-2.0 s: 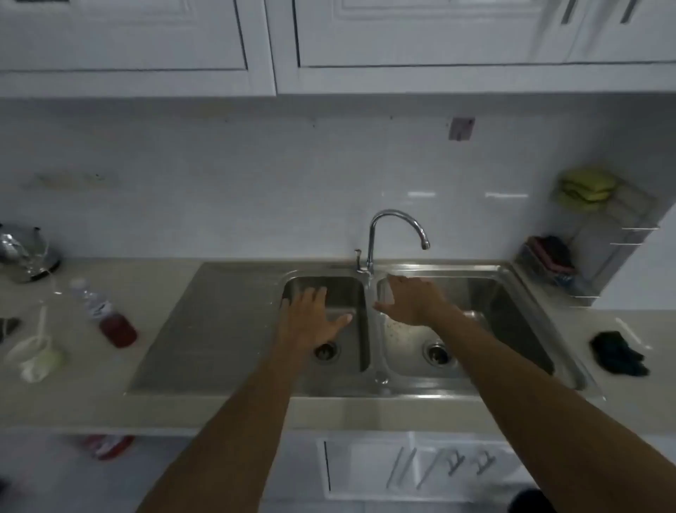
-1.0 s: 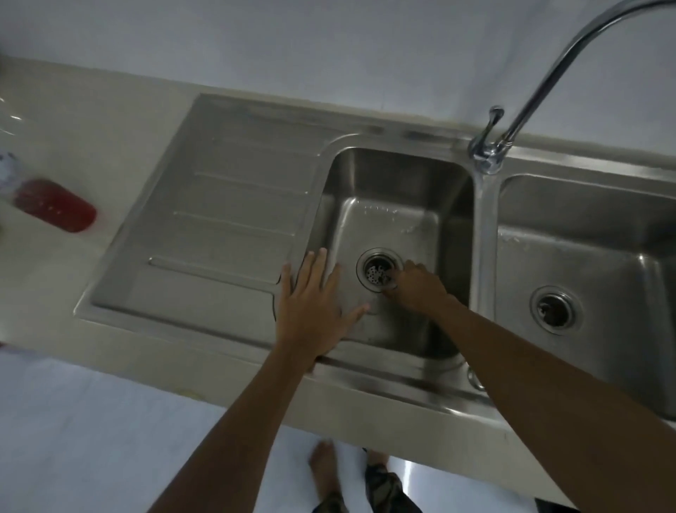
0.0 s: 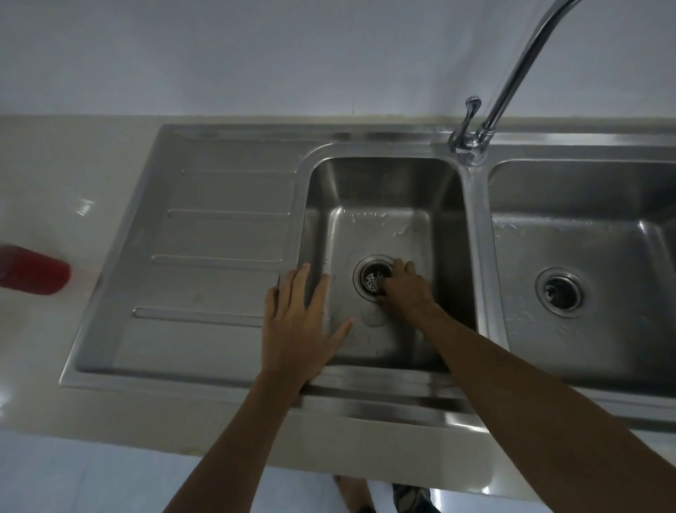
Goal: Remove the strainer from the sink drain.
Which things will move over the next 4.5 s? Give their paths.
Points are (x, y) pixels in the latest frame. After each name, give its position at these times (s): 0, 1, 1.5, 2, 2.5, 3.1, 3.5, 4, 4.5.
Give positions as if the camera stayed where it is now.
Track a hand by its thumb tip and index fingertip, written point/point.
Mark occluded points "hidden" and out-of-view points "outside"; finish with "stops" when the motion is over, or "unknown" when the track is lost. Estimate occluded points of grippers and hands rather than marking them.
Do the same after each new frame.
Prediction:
perforated metal sink strainer cup: (374, 279) (457, 271) (627, 327) (557, 331) (569, 336) stops
perforated metal sink strainer cup: (561, 293) (561, 293) (561, 293) (561, 293) (561, 293) (563, 292) (573, 294) (589, 333) (588, 335)
left hand: (349, 317)/(319, 275) (446, 326)/(404, 275) (613, 338)/(566, 274) (579, 335)/(532, 288) (579, 333)/(536, 289) (582, 328)/(538, 283) (585, 327)/(537, 283) (584, 330)/(538, 284) (578, 331)/(537, 287)
right hand: (377, 299)/(383, 286) (440, 293)/(466, 242) (598, 348)/(620, 302) (539, 342)/(552, 310) (578, 328)/(586, 308) (575, 318)/(580, 306) (588, 311)/(592, 305) (603, 353)/(596, 310) (597, 355)/(594, 314)

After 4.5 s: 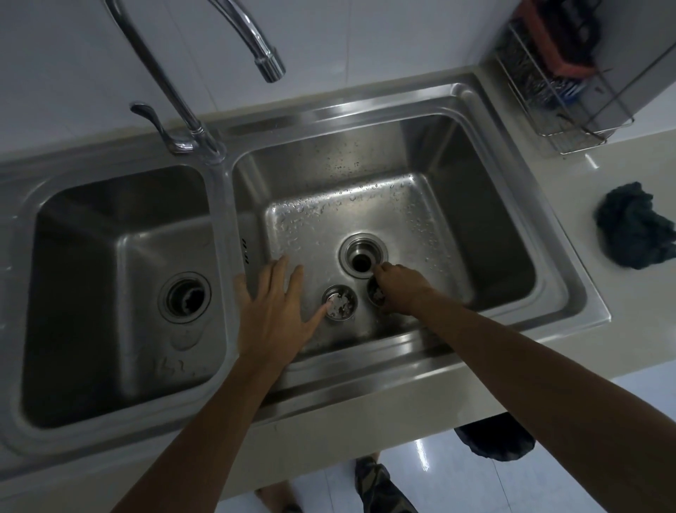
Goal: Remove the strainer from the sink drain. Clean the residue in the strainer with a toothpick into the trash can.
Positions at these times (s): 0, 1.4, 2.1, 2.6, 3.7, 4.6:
perforated metal sink strainer cup: (339, 303) hidden hidden (347, 303) (397, 277) (607, 470)
perforated metal sink strainer cup: (377, 291) (390, 294) (390, 294) (390, 294) (390, 294) hidden
thin red toothpick: hidden hidden (591, 128) (418, 197) (460, 276) outside
left hand: (325, 300)/(292, 268) (525, 205)/(478, 163) (457, 244)/(413, 213) (362, 300)/(332, 256) (409, 310)/(390, 255) (617, 499)/(612, 446)
right hand: (383, 307)/(378, 270) (586, 133)/(631, 76) (619, 132)/(606, 136) (429, 223)/(420, 211) (522, 254)/(494, 262) outside

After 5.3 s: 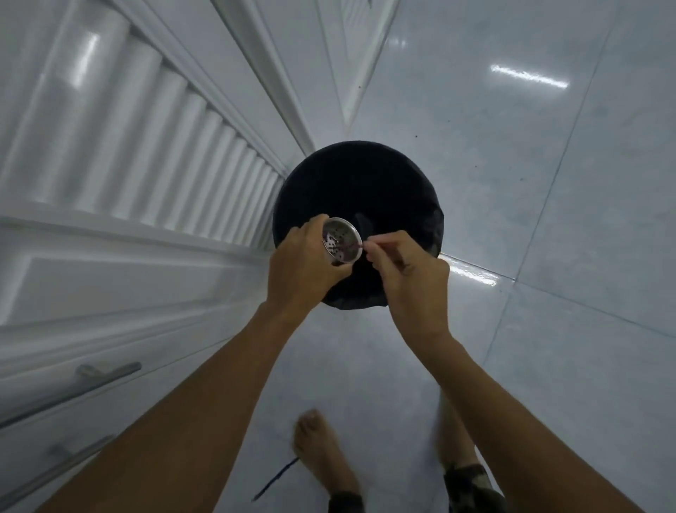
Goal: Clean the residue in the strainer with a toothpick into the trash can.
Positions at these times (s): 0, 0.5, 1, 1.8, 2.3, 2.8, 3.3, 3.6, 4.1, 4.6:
perforated metal sink strainer cup: (340, 241) (333, 240) (340, 248) (326, 237) (331, 248) (335, 251) (335, 251) (336, 249) (331, 242) (327, 246)
thin red toothpick: (357, 244) (356, 241) (355, 250) (354, 242) (363, 248) (368, 260) (373, 245) (368, 247) (354, 251) (352, 245)
left hand: (356, 263)/(327, 218) (347, 262)/(321, 217) (351, 271)/(330, 225) (335, 260)/(319, 213) (350, 268)/(331, 232) (354, 272)/(336, 237) (351, 271)/(332, 228) (346, 271)/(334, 225) (346, 264)/(331, 223) (343, 265)/(325, 229)
right hand: (371, 245)/(370, 241) (370, 243)/(365, 234) (362, 267)/(365, 249) (370, 245)/(365, 237) (382, 252)/(379, 245) (373, 258)/(368, 253) (393, 247)/(392, 240) (383, 250)/(383, 242) (364, 254)/(362, 244) (365, 254)/(363, 243)

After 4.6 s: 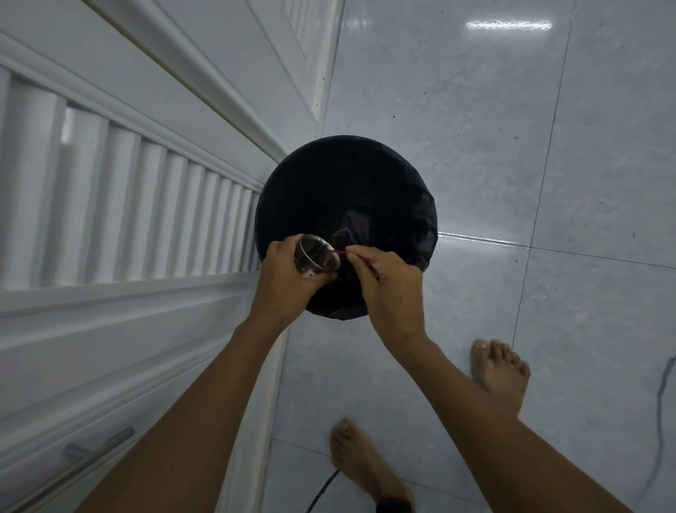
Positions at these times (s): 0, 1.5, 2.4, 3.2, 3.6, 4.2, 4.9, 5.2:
perforated metal sink strainer cup: (316, 256) (330, 262) (326, 257) (275, 208) hidden hidden hidden hidden
thin red toothpick: (339, 252) (354, 259) (350, 261) (377, 194) hidden hidden hidden hidden
left hand: (336, 274)/(310, 239) (342, 279)/(317, 247) (339, 267)/(315, 239) (340, 240)/(278, 172) unknown
right hand: (354, 258)/(351, 246) (369, 262)/(365, 252) (363, 262)/(360, 253) (413, 197)/(404, 185) unknown

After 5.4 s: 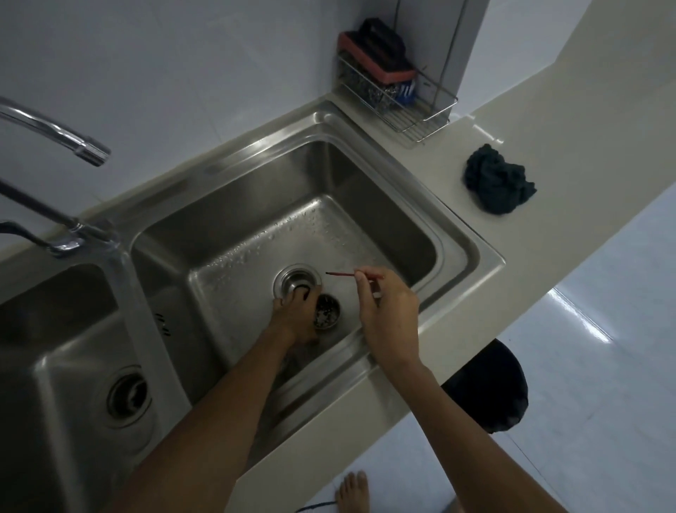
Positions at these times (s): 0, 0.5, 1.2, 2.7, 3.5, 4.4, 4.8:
perforated metal sink strainer cup: (324, 311) (347, 284) outside (516, 403) (499, 396) stops
thin red toothpick: (343, 274) (385, 278) outside (514, 410) (507, 405) (499, 404) (497, 402)
left hand: (321, 337)/(316, 285) (352, 310)/(339, 258) (655, 367)/(655, 310) (496, 403)/(496, 379) (482, 397)/(479, 374) stops
right hand: (360, 274)/(357, 269) (401, 279)/(398, 273) outside (521, 421)/(518, 414) (514, 417)/(513, 411) (506, 413)/(505, 406) (502, 411)/(500, 404)

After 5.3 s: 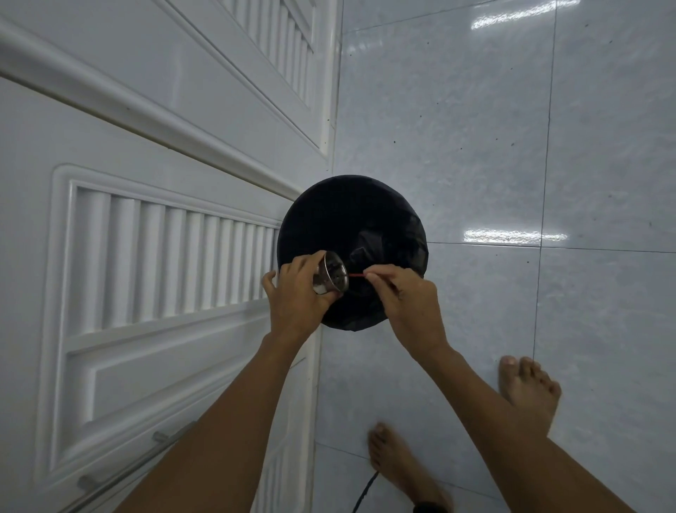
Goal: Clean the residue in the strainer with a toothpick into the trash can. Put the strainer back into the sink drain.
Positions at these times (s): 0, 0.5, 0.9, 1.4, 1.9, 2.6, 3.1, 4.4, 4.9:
perforated metal sink strainer cup: (331, 273) (331, 270) (328, 274) (324, 281) (323, 278) hidden hidden outside outside
thin red toothpick: (356, 275) (358, 273) (351, 270) (354, 275) (362, 270) hidden hidden outside outside
left hand: (340, 286)/(321, 252) (345, 283)/(322, 250) (343, 286)/(322, 257) (340, 297)/(312, 270) (356, 296)/(310, 258) unknown

